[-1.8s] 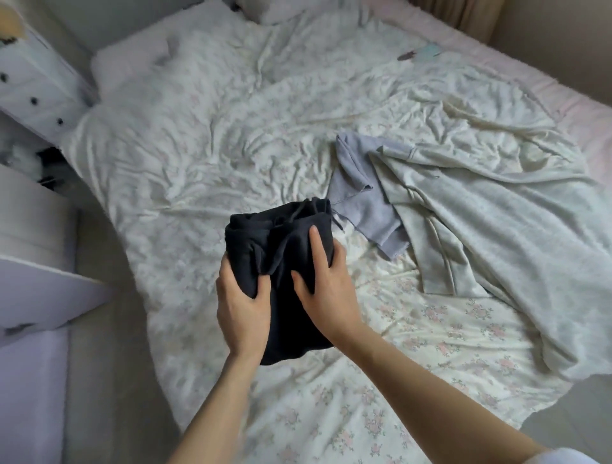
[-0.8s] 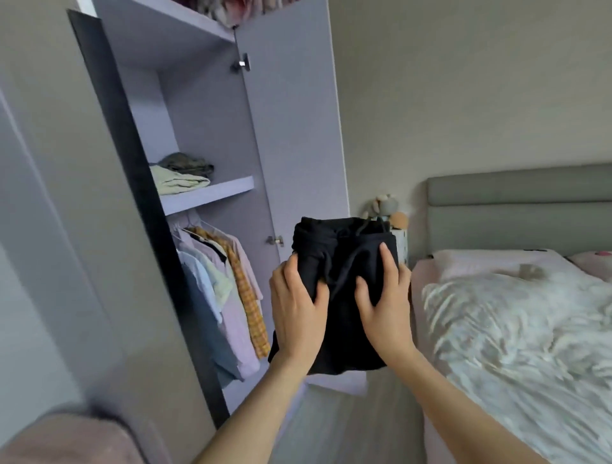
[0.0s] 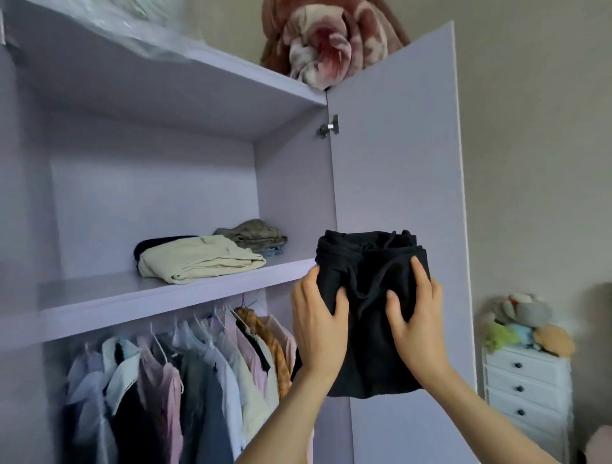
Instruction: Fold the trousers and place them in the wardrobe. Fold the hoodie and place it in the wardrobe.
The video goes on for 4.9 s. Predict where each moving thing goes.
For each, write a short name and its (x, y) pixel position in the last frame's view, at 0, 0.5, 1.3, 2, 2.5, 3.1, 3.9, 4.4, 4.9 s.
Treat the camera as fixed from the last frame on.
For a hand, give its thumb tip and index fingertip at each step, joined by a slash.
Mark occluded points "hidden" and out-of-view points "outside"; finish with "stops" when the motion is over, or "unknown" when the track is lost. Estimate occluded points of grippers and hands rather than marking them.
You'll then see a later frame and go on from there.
folded black trousers: (368, 311) (258, 216) (176, 233) (215, 224) hidden hidden hidden hidden hidden
left hand: (340, 286)/(319, 263) (236, 194)/(222, 178) (162, 233)/(156, 230) (134, 233)/(119, 218) outside unknown
right hand: (387, 292)/(410, 254) (277, 205)/(293, 183) (195, 231)/(195, 233) (175, 223)/(163, 225) outside unknown

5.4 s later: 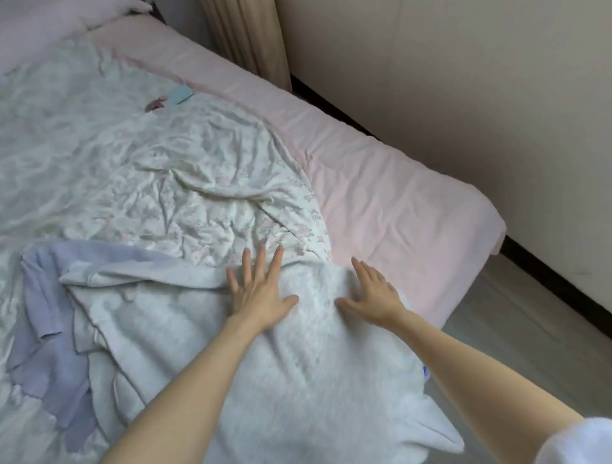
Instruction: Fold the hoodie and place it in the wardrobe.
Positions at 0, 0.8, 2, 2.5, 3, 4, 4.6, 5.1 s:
light grey hoodie with bear patch: (277, 359) (219, 445) (14, 353) (126, 311) (211, 250) (196, 271) (181, 305) (203, 286)
left hand: (296, 291)/(275, 243) (180, 417)/(167, 389) outside (98, 393)/(123, 361) (227, 305)/(220, 280) (237, 428)/(219, 433) (115, 457)/(125, 442) (210, 420)/(194, 445)
right hand: (337, 297)/(354, 257) (316, 401)/(329, 396) outside (266, 397)/(264, 392) (305, 269)/(331, 248) (263, 312)/(288, 292) outside (299, 407)/(326, 403)

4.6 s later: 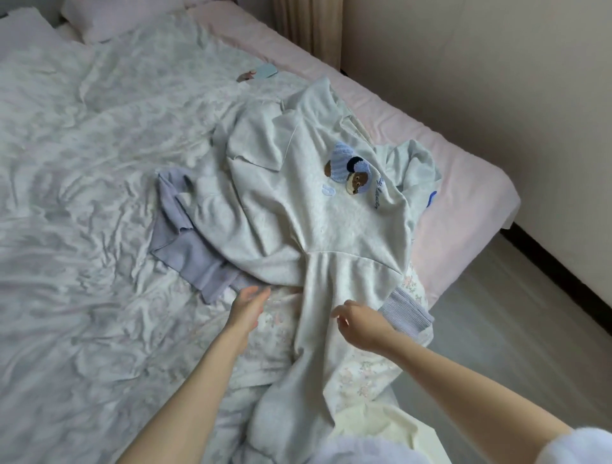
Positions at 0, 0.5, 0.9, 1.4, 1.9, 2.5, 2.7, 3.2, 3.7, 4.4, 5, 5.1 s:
light grey hoodie with bear patch: (306, 206) (310, 202) (307, 207) (303, 230) (303, 228) (304, 207) (301, 205) (306, 206) (288, 200) (273, 206) (278, 214) (277, 214)
left hand: (269, 287)/(264, 288) (312, 289)/(307, 297) (294, 301)/(296, 304) (287, 356)/(287, 367) (268, 297)/(265, 296) (247, 210)/(245, 215) (237, 207)/(236, 214) (224, 192)/(221, 179) (126, 205)/(128, 207) (112, 233)/(117, 227) (149, 262)/(150, 273) (140, 269)/(147, 275)
right hand: (340, 316)/(330, 314) (378, 283)/(394, 285) (361, 294)/(371, 310) (372, 345)/(372, 342) (355, 305)/(361, 286) (261, 261)/(272, 252) (265, 242)/(268, 240) (255, 248)/(256, 218) (235, 221)/(235, 216) (204, 279)/(206, 277) (217, 304)/(201, 294) (223, 311)/(211, 300)

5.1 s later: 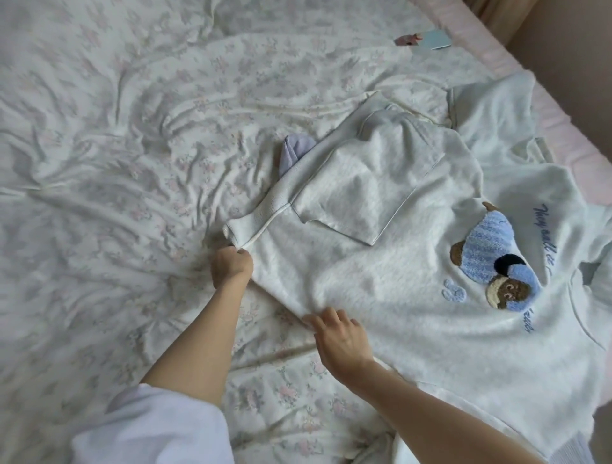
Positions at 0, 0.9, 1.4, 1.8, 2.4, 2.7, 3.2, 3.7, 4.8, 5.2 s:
light grey hoodie with bear patch: (432, 251) (423, 258) (421, 259) (419, 263) (423, 268) (425, 269) (446, 262) (454, 279) (546, 421) (574, 363)
left hand: (237, 251)/(240, 258) (261, 320)/(273, 297) (243, 304)/(257, 299) (222, 313)/(237, 303) (318, 331)/(307, 320) (395, 355)/(379, 326) (426, 375)/(387, 348) outside/(366, 458) outside (559, 441)/(523, 427)
right hand: (322, 345)/(310, 323) (363, 393)/(358, 374) (364, 387)/(358, 372) (350, 376)/(337, 354) (390, 388)/(373, 365) (486, 391)/(466, 369) (535, 410)/(504, 391) outside outside outside

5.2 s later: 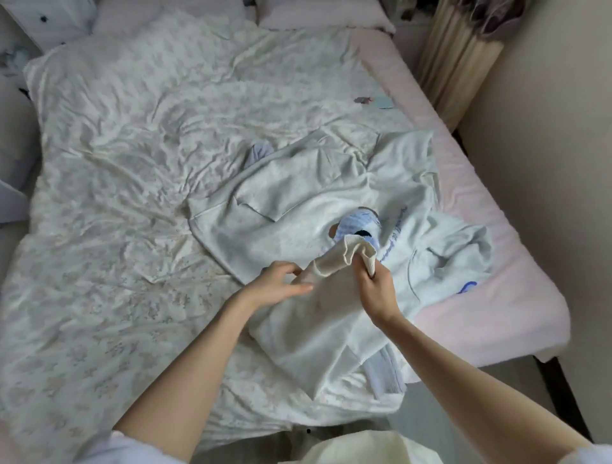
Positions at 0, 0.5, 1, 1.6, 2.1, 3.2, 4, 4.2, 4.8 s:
light grey hoodie with bear patch: (325, 239) (341, 224) (344, 229) (370, 232) (375, 228) (391, 227) (387, 231) (403, 226) (398, 229)
left hand: (315, 282)/(307, 282) (360, 242)/(348, 229) (420, 287)/(413, 274) (454, 314)/(452, 290) (470, 268)/(473, 252) (488, 256)/(481, 242) (518, 259)/(506, 250) (530, 254)/(536, 251) (508, 301)/(503, 299)
right hand: (355, 258)/(353, 273) (420, 234)/(417, 235) (465, 261)/(463, 272) (551, 355)/(553, 349) (493, 311)/(507, 310) (551, 304)/(542, 311) (517, 325)/(518, 329) (544, 316)/(542, 321) (581, 324)/(571, 315)

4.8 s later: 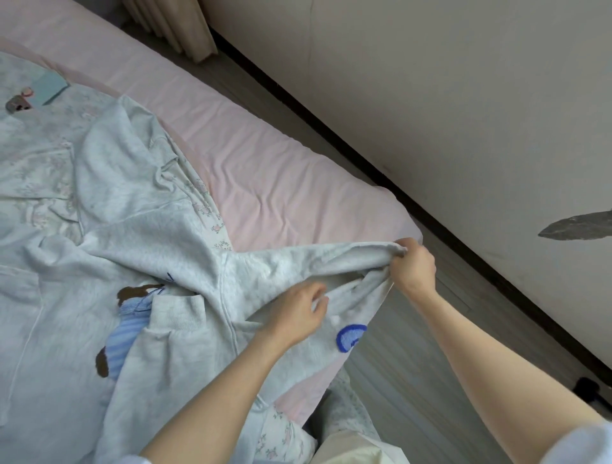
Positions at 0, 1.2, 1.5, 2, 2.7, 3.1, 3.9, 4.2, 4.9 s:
light grey hoodie with bear patch: (124, 344) (111, 364) (98, 367) (75, 349) (132, 272) (99, 218) (124, 241) (131, 226) (145, 245)
left hand: (326, 294)/(326, 286) (320, 323)/(313, 334) (272, 316)/(270, 303) (127, 266)/(124, 249) (102, 190)/(86, 201) (61, 102)/(59, 110) (102, 140)/(93, 141) (156, 112)/(126, 102) (155, 169)/(162, 164)
right hand: (405, 257)/(395, 244) (414, 267)/(411, 265) (354, 253)/(343, 237) (242, 225)/(235, 220) (145, 157)/(153, 161) (106, 32)/(111, 40) (156, 124)/(135, 112) (174, 146)/(148, 137) (173, 115)/(180, 128)

